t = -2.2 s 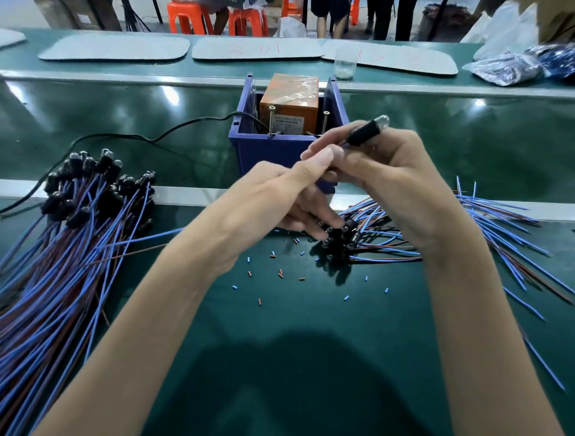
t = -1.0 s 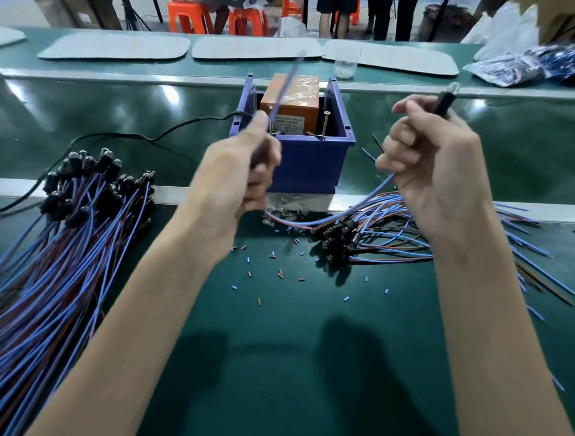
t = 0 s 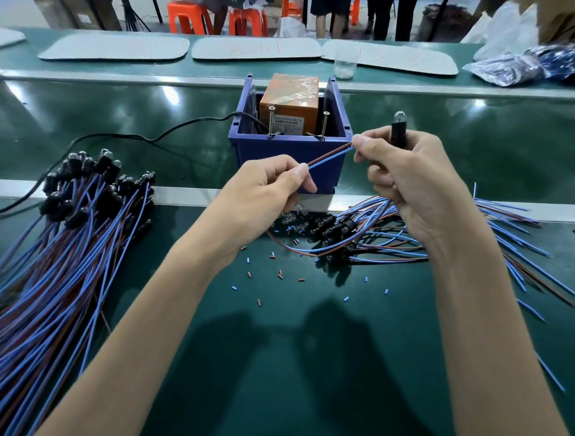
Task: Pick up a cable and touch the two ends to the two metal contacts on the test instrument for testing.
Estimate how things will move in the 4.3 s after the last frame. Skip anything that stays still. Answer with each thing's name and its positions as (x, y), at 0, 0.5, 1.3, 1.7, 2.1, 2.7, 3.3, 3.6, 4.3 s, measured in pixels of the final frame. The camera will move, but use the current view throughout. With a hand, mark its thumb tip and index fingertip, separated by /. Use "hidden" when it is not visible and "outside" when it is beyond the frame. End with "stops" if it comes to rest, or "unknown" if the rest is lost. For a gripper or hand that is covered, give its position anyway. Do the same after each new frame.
blue and brown cable with bulb socket: (319, 252) (320, 249) (329, 244) (328, 236) (327, 244) (322, 244) (340, 233) (341, 236) (336, 232)
left hand: (304, 165)/(312, 193) (307, 170)/(313, 199) (304, 154)/(321, 158) (305, 147)/(305, 146) (307, 151)/(295, 159) (263, 121)/(259, 137) (241, 158)/(261, 151) (245, 158)/(252, 146) (251, 155)/(261, 145)
right hand: (352, 141)/(358, 145) (352, 145)/(355, 148) (383, 110)/(381, 115) (376, 101)/(358, 128) (307, 187)/(306, 173) (330, 138)/(339, 149) (381, 142)/(363, 136) (380, 145)/(371, 124) (362, 153)/(355, 132)

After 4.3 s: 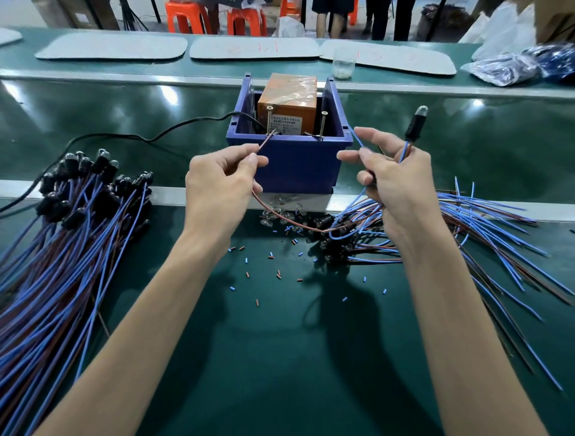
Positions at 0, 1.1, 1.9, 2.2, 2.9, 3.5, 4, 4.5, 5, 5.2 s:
blue and brown cable with bulb socket: (334, 232) (326, 233) (320, 239) (317, 242) (322, 238) (323, 238) (325, 248) (323, 228) (410, 127) (423, 142)
left hand: (249, 155)/(259, 145) (233, 156)/(243, 140) (243, 157)/(251, 141) (253, 163)/(261, 143) (240, 167)/(258, 146) (245, 166)/(262, 147) (266, 168)/(279, 156) (269, 161)/(290, 169) (227, 168)/(231, 166) (216, 163)/(220, 152)
right hand: (361, 153)/(353, 132) (351, 156)/(341, 136) (345, 157)/(333, 137) (338, 156)/(326, 136) (342, 160)/(329, 142) (342, 159)/(330, 141) (342, 155)/(327, 142) (383, 123)/(346, 158) (467, 108)/(455, 107) unknown

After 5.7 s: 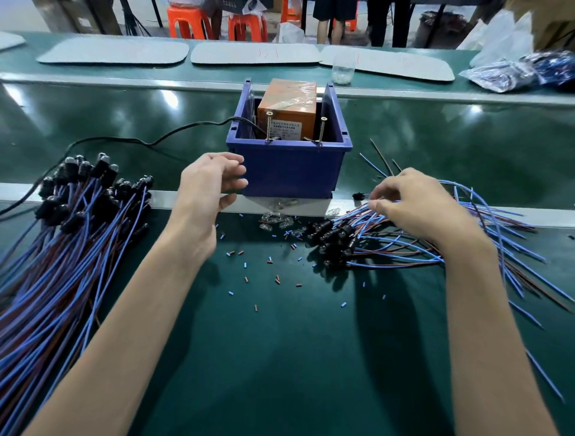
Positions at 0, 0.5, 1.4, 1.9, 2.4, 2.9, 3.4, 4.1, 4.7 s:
blue and brown cable with bulb socket: (454, 185) (475, 212) (444, 214) (456, 215) hidden hidden hidden hidden hidden
blue and brown cable with bulb socket: hidden hidden hidden hidden hidden hidden hidden (155, 135) (301, 162)
left hand: (230, 165)/(243, 158) (241, 169)/(255, 166) (179, 203)/(151, 188) (172, 210)/(138, 203) (166, 219)/(148, 206) (161, 209)/(135, 204) (149, 222)/(134, 211) (152, 130)/(142, 134) (323, 160)/(323, 195)
right hand: (366, 200)/(366, 197) (403, 198)/(401, 193) (374, 209)/(369, 209) (379, 192)/(358, 190) (312, 196)/(312, 215) (328, 190)/(337, 215) (329, 190)/(328, 211) (322, 175)/(314, 193) (348, 116)/(325, 142)

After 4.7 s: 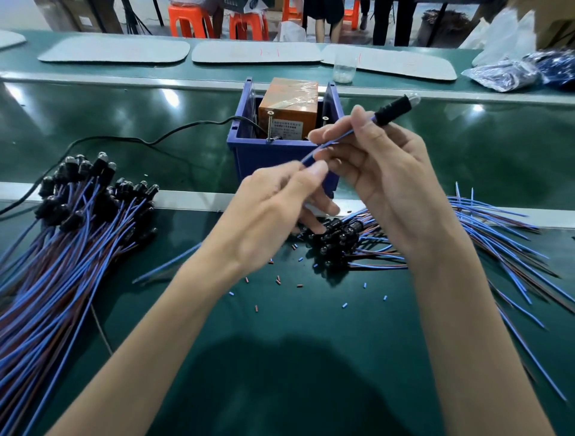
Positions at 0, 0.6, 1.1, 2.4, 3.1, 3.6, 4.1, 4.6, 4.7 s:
blue and brown cable with bulb socket: (304, 162) (276, 178) (320, 238) (323, 271) (325, 266) (323, 261) (317, 252) (316, 243) (315, 242)
left hand: (326, 161)/(325, 196) (202, 164)/(209, 165) (282, 150)/(269, 182) (323, 175)/(316, 204) (322, 178)/(313, 215) (319, 180)/(311, 217) (315, 179)/(298, 218) (315, 177)/(290, 215) (314, 177)/(288, 216)
right hand: (351, 116)/(328, 142) (358, 108)/(344, 150) (381, 119)/(388, 150) (343, 142)/(342, 147) (348, 135)/(348, 142) (343, 150)/(353, 141) (343, 151)/(362, 141) (342, 149)/(379, 151) (343, 149)/(380, 151)

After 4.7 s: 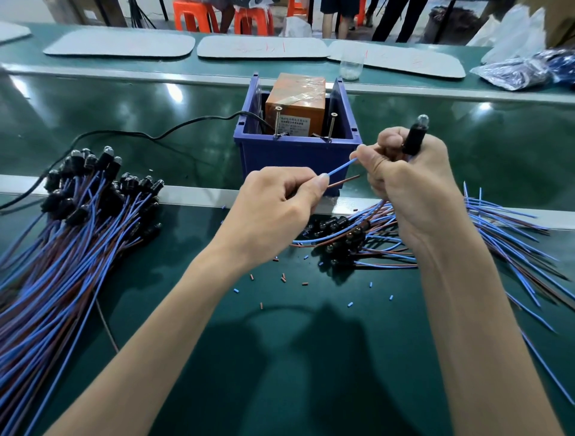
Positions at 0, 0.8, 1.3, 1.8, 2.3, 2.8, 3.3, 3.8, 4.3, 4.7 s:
blue and brown cable with bulb socket: (323, 240) (322, 229) (323, 238) (318, 250) (324, 257) (325, 268) (323, 247) (341, 234) (339, 225) (339, 223)
left hand: (323, 173)/(296, 213) (321, 167)/(292, 208) (307, 148)/(299, 192) (285, 158)/(293, 184) (301, 166)/(321, 162) (309, 158)/(332, 151) (254, 158)/(271, 142) (251, 164)/(252, 135) (244, 163)/(253, 139) (244, 165)/(259, 144)
right hand: (353, 146)/(392, 148) (379, 144)/(420, 147) (373, 133)/(397, 140) (357, 154)/(354, 163) (349, 141)/(331, 164) (303, 179)/(303, 183) (351, 142)/(351, 146) (375, 153)/(370, 134) (360, 158)/(353, 144) (359, 158)/(349, 146)

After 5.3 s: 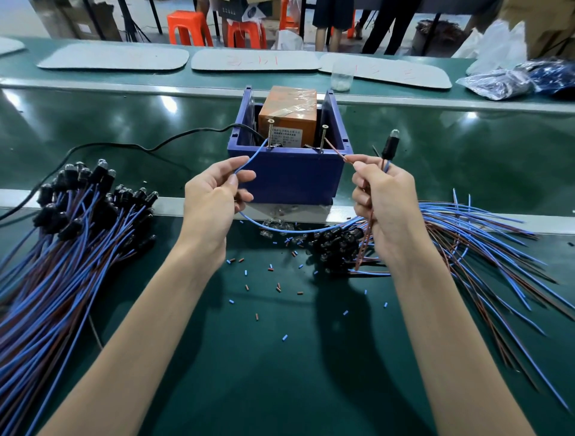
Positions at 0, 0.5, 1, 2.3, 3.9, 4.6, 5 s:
blue and brown cable with bulb socket: (332, 228) (334, 227) (335, 230) (334, 233) (474, 160) (435, 184) (436, 183)
left hand: (231, 178)/(249, 160) (231, 179)/(248, 160) (236, 182)/(255, 165) (241, 182)/(259, 163) (256, 166)/(263, 175) (260, 171)/(269, 179) (255, 172)/(266, 180)
right hand: (355, 168)/(347, 161) (355, 168)/(349, 163) (352, 170)/(347, 165) (343, 173)/(327, 166) (411, 194)/(379, 182) (352, 220)/(345, 226) (341, 227)/(352, 233)

